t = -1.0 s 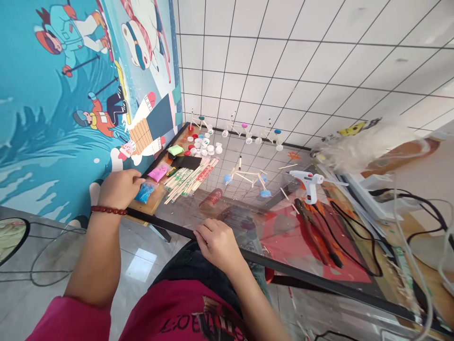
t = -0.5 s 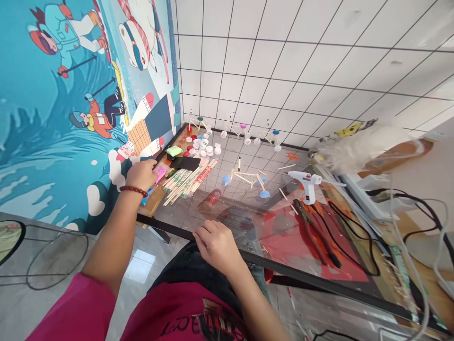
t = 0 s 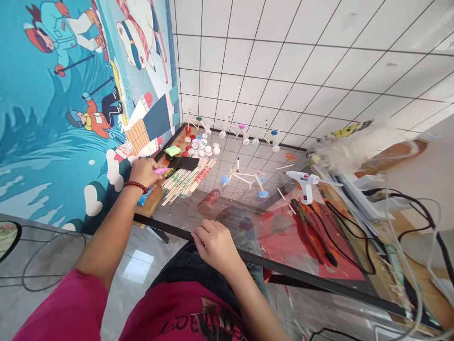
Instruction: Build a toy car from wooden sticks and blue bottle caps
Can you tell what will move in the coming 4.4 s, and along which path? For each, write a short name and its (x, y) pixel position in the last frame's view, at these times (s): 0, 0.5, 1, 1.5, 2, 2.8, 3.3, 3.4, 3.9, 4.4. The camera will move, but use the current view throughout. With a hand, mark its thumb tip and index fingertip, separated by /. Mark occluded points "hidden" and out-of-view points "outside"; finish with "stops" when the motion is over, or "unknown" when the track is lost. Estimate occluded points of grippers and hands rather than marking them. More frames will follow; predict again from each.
bag of pink clay: (161, 170) (173, 180) (206, 224) (179, 193) (155, 173) stops
bag of blue clay: (145, 197) (145, 197) (145, 197) (145, 197) (145, 197) (199, 238) (215, 237) (215, 239) (211, 245) (209, 249)
left hand: (160, 176)/(156, 169) (171, 179)/(167, 186) (207, 227)/(197, 228) (175, 184)/(177, 190) (149, 168)/(148, 163) (196, 236)/(199, 233) (208, 234)/(211, 229) (208, 234)/(212, 230) (207, 240)/(213, 238) (206, 245)/(210, 246)
right hand: (195, 232)/(198, 239) (193, 232)/(195, 227) (207, 224)/(208, 233) (206, 223)/(205, 215) (202, 227)/(199, 225) (207, 240)/(199, 227) (220, 240)/(213, 233) (224, 241)/(214, 235) (220, 247)/(210, 246) (217, 248)/(206, 253)

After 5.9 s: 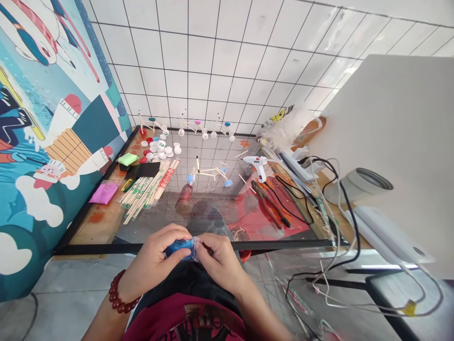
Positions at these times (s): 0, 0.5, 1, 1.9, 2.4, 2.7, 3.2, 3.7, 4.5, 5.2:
bag of blue clay: (182, 246) (182, 242) (184, 244) (182, 243) (181, 242) (182, 236) (182, 239) (186, 243) (192, 249) (192, 246)
lump of blue clay: hidden hidden hidden hidden (206, 238) (209, 232) (201, 239) (211, 241) (221, 241) (216, 239)
left hand: (187, 246)/(192, 242) (180, 235)/(177, 232) (181, 233)/(175, 229) (190, 232)/(182, 233) (194, 240)/(179, 236) (195, 232)/(180, 226) (188, 233)/(180, 229) (195, 239)/(183, 236) (196, 245)/(189, 237) (195, 241)/(192, 230)
right hand: (195, 243)/(201, 260) (193, 241)/(192, 255) (200, 251)/(196, 246) (191, 248)/(189, 243) (206, 237)/(205, 238) (215, 233)/(209, 220) (195, 244)/(190, 234) (207, 237)/(198, 235) (203, 251)/(198, 230) (197, 241)/(204, 244)

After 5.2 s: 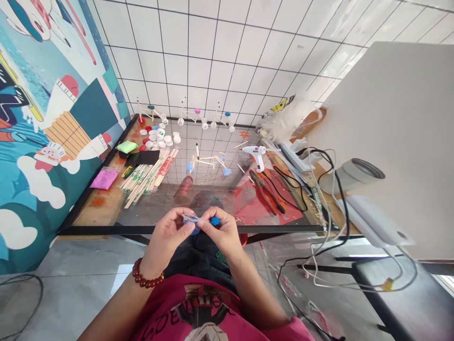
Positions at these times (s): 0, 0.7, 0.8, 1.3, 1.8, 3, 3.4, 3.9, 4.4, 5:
bag of blue clay: (192, 224) (188, 241) (188, 233) (105, 210) (94, 210) stops
lump of blue clay: (215, 221) (212, 232) (211, 229) (204, 216) (191, 225) (196, 222) (193, 222) (201, 223) (201, 223) (209, 207)
left hand: (194, 222)/(192, 213) (191, 224)/(189, 232) (188, 224)/(187, 229) (104, 196)/(98, 197) (168, 216)/(175, 208) (198, 224)/(201, 215) (203, 223)/(205, 221) (201, 221)/(204, 212) (196, 218)/(194, 218) (189, 228)/(192, 226)
right hand: (196, 222)/(203, 225) (191, 229)/(197, 238) (189, 229)/(195, 236) (203, 217)/(199, 210) (187, 230)/(185, 217) (195, 229)/(190, 213) (192, 230)/(187, 211) (205, 218)/(195, 219) (197, 225)/(191, 213) (209, 209)/(204, 206)

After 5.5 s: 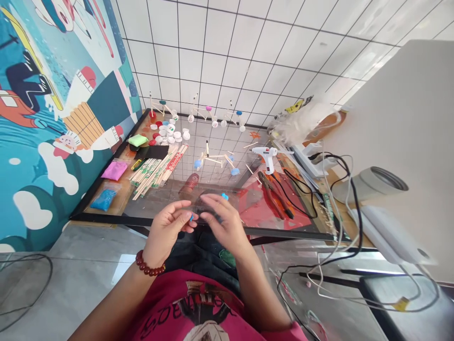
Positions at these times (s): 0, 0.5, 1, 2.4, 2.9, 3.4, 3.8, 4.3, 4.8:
bag of blue clay: (104, 198) (106, 196) (171, 234) (205, 199) (206, 191) (206, 178) (203, 183) (200, 185) (198, 179)
left hand: (196, 212)/(192, 205) (120, 191)/(93, 179) (177, 237)/(183, 228) (200, 208)/(190, 219) unknown
right hand: (205, 212)/(198, 198) (204, 213)/(201, 212) (187, 229)/(182, 226) (177, 232)/(189, 232) (199, 214)/(200, 216) (210, 197)/(211, 200) (211, 193)/(210, 195) (209, 198)/(199, 195) (203, 193)/(202, 183)

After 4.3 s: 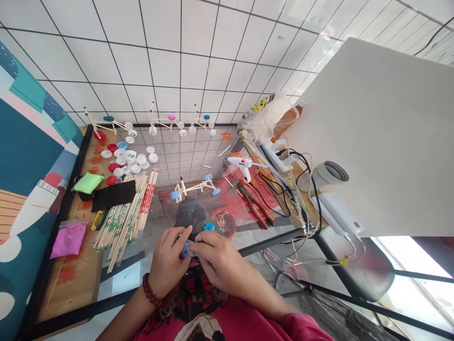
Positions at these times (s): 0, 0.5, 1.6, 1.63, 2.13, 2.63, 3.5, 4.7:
bag of blue clay: (188, 249) (188, 243) (181, 240) (181, 240) (180, 249) (168, 266) (55, 290) (55, 290)
left hand: (185, 242)/(193, 227) (190, 244)/(190, 227) (181, 239)/(182, 225) (181, 239)/(182, 225) (179, 244)/(182, 250) (168, 262)/(170, 271) (136, 234)/(126, 218) (186, 194)/(184, 184)
right hand: (200, 252)/(188, 251) (192, 247)/(188, 237) (188, 246)/(182, 229) (186, 247)/(182, 231) (187, 247)/(185, 252) (175, 260)/(173, 269) (208, 191)/(209, 182) (204, 194)/(201, 186)

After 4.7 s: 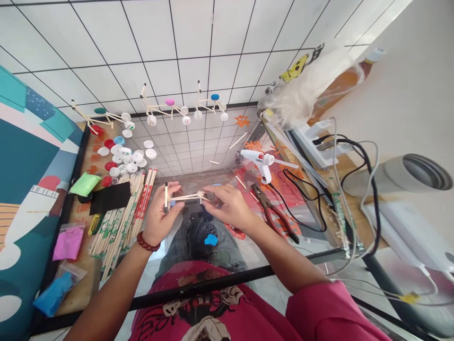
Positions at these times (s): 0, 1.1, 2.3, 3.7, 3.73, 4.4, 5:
left hand: (181, 202)/(180, 188) (177, 198)/(180, 202) (178, 197)/(180, 197) (182, 204)/(173, 188) (182, 205)/(172, 187) (181, 203)/(178, 188) (179, 201)/(178, 188)
right hand: (205, 201)/(201, 192) (202, 202)/(199, 192) (203, 199)/(198, 192) (212, 202)/(212, 179) (213, 202)/(213, 179) (207, 198)/(203, 189) (203, 199)/(198, 193)

